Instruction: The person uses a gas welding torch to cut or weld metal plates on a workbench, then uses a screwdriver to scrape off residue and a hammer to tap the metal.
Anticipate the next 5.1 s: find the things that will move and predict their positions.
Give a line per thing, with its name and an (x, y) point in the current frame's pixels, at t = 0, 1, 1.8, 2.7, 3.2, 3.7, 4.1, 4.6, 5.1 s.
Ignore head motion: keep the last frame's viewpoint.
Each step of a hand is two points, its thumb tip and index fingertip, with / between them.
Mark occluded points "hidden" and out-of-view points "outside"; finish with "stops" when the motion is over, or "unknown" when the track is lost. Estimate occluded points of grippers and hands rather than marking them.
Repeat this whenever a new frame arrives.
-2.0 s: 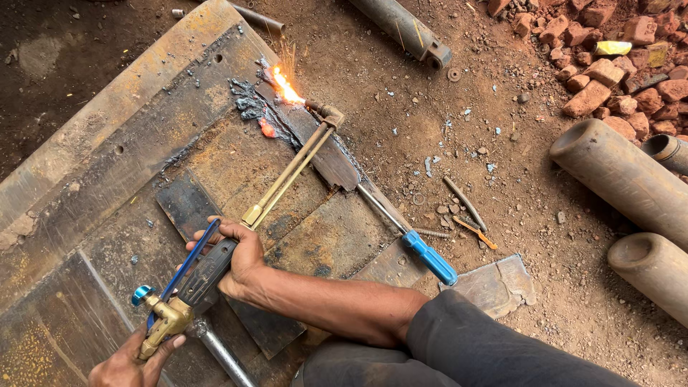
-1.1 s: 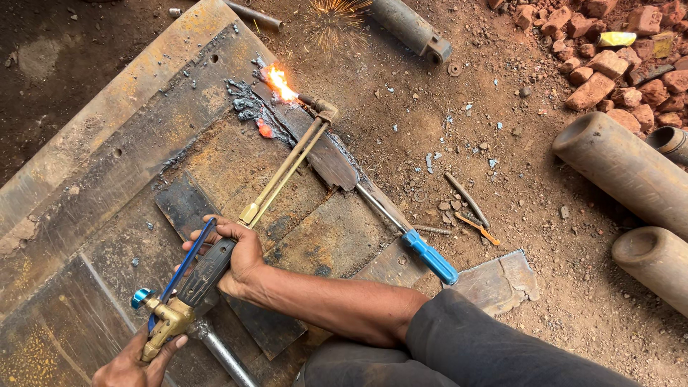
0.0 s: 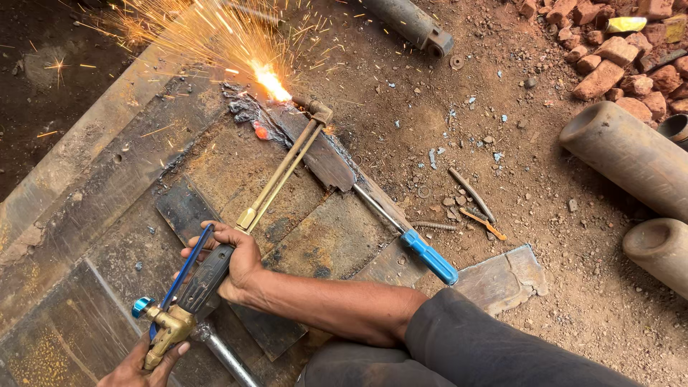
brass gas cutting torch: (241, 226) (243, 224) (243, 223) (242, 223) (241, 224) (231, 236) stops
left hand: (181, 344)/(166, 326) (182, 344)/(167, 327) (181, 342)/(167, 326) (180, 342)/(165, 324) (180, 341)/(166, 322) (169, 326)/(161, 318) (169, 330)/(163, 324) (165, 329)/(160, 324) (157, 333)/(152, 328)

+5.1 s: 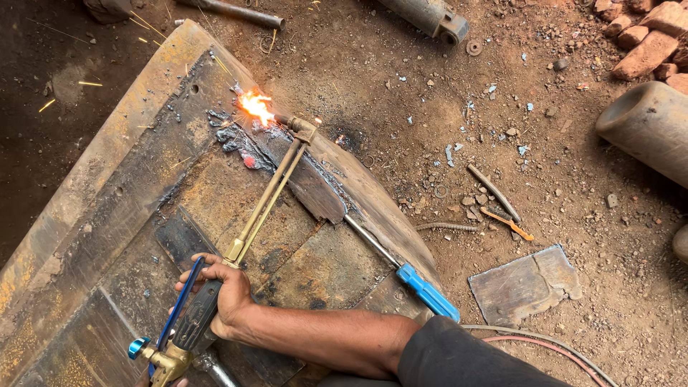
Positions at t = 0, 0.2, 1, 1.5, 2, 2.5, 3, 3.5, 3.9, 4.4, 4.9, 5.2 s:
brass gas cutting torch: (233, 256) (235, 257) (235, 252) (235, 246) (236, 246) (237, 246) (237, 248) (240, 244) (239, 243) (241, 241) (243, 236) (244, 235)
left hand: (177, 349)/(175, 341) (172, 351)/(170, 344) (179, 354)/(171, 339) (192, 359)/(172, 338) (190, 360)/(171, 340) (195, 358)/(177, 339) (198, 357)/(174, 338) (197, 360)/(176, 338) (195, 360)/(176, 340) (196, 355)/(179, 337) (197, 353)/(183, 336) (201, 351)/(186, 332)
right hand: (208, 272)/(193, 258) (209, 271)/(195, 258) (208, 271)/(194, 257) (208, 263)/(196, 249) (209, 262)/(197, 248) (209, 263)/(197, 250) (210, 264)/(196, 251) (213, 261)/(200, 249) (211, 261)/(198, 249) (213, 257)/(200, 245) (216, 251)/(203, 241) (217, 250)/(203, 240)

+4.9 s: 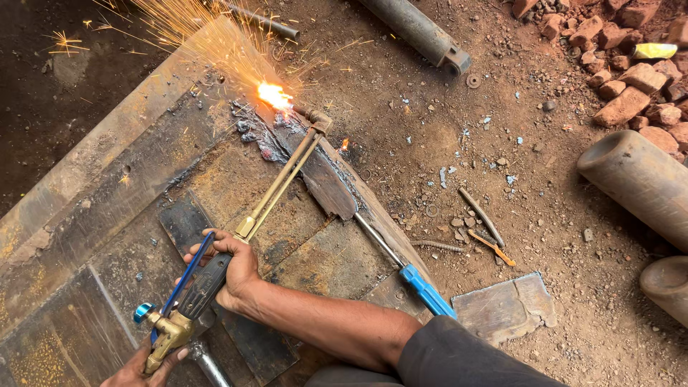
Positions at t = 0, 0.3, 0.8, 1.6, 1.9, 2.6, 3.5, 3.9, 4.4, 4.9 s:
brass gas cutting torch: (242, 233) (244, 232) (240, 220) (177, 282) (174, 256) (148, 311) stops
blue-handled screwdriver: (405, 270) (405, 270) (405, 270) (405, 270) (405, 270) (405, 270) (450, 294) (446, 287) (436, 294) (429, 284)
left hand: (178, 351)/(165, 332) (184, 349)/(168, 328) (179, 339)/(122, 319) (208, 258)/(185, 247) (216, 245)/(181, 237) (300, 300)/(295, 286) (458, 267)/(460, 276) (454, 282)/(445, 286) (450, 275)/(441, 281) (464, 268)/(459, 275)
right hand: (219, 244)/(205, 233) (220, 242)/(206, 232) (217, 221)/(191, 230) (300, 324)/(300, 280) outside outside/(606, 380) (566, 265)/(558, 258) (583, 272)/(576, 268) (605, 268)/(595, 263) (606, 315)/(598, 310)

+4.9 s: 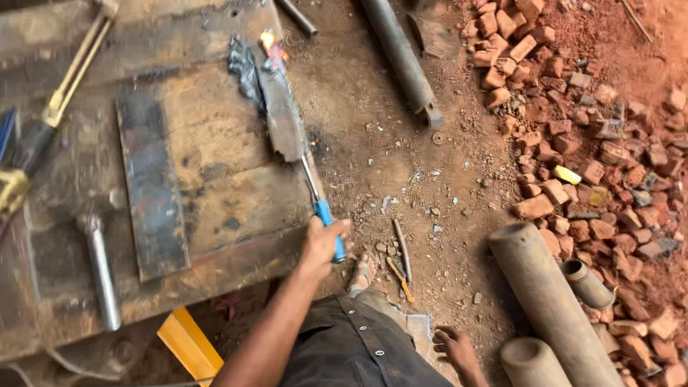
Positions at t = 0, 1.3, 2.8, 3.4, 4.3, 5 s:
blue-handled screwdriver: (320, 203) (243, 140) (242, 121) (263, 123) (262, 107) (214, 217)
worn jagged metal strip: (281, 114) (281, 114) (281, 114) (306, 89) (300, 91) (292, 93)
left hand: (351, 222)/(345, 227) (238, 157)/(236, 151) (135, 119)/(174, 138) (176, 110)/(201, 136) (178, 64)/(200, 100) (212, 260)/(211, 254)
right hand: (437, 329)/(434, 327) (419, 378)/(426, 371) outside (390, 356)/(399, 352) (398, 339)/(406, 336) (288, 349)/(299, 316)

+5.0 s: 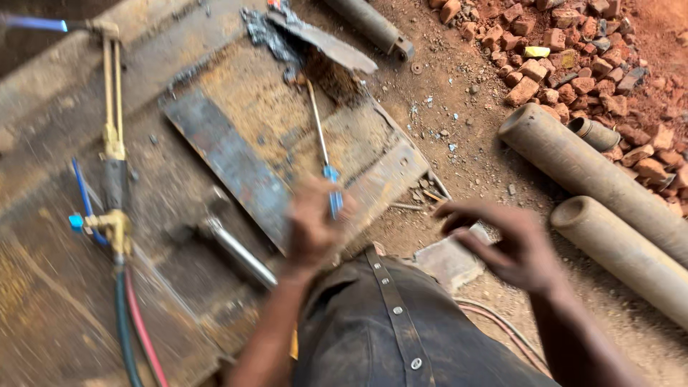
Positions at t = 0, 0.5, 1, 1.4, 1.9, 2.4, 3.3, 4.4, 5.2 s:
brass gas cutting torch: (115, 153) (115, 153) (115, 153) (115, 153) (115, 153) (147, 153) (314, 109) outside (344, 83)
red and green gas hoses: (131, 328) (131, 328) (131, 328) (131, 328) (131, 328) hidden hidden (315, 227) (371, 216)
left hand: (350, 199)/(342, 199) (192, 218)/(163, 207) (211, 231)/(178, 221) (153, 159)/(100, 141) (106, 62)/(40, 47) (173, 171)/(139, 165) (325, 141)/(306, 100) (227, 321)/(212, 311) (273, 259)/(261, 258)
right hand: (455, 232)/(446, 206) (529, 158)/(524, 127) (521, 132)/(516, 101) (558, 130)/(566, 81) (634, 245)/(660, 152) (347, 237)/(347, 209) (283, 163)/(270, 139) (477, 28)/outside (381, 101)/(374, 77)

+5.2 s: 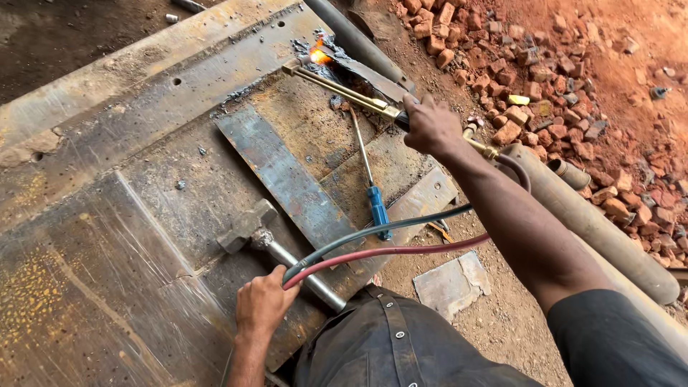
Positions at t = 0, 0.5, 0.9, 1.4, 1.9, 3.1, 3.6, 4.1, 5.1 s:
brass gas cutting torch: (391, 112) (391, 106) (392, 104) (391, 107) (391, 107) (383, 119) (390, 135) (384, 133) (390, 118)
red and green gas hoses: (371, 242) (373, 240) (375, 238) (375, 239) (375, 238) (383, 244) (424, 252) (391, 254) (381, 244)
left hand: (297, 282)/(283, 282) (301, 283)/(290, 246) (309, 282)/(298, 254) (310, 283)/(298, 254) (309, 282)/(298, 254) (308, 274)/(307, 248) unknown
right hand: (417, 131)/(409, 109) (415, 123)/(415, 112) (415, 121)/(415, 106) (414, 122)/(415, 109) (415, 123)/(415, 110) (407, 132)/(404, 111) (412, 150)/(411, 133) (408, 144)/(406, 128) (412, 134)/(412, 113)

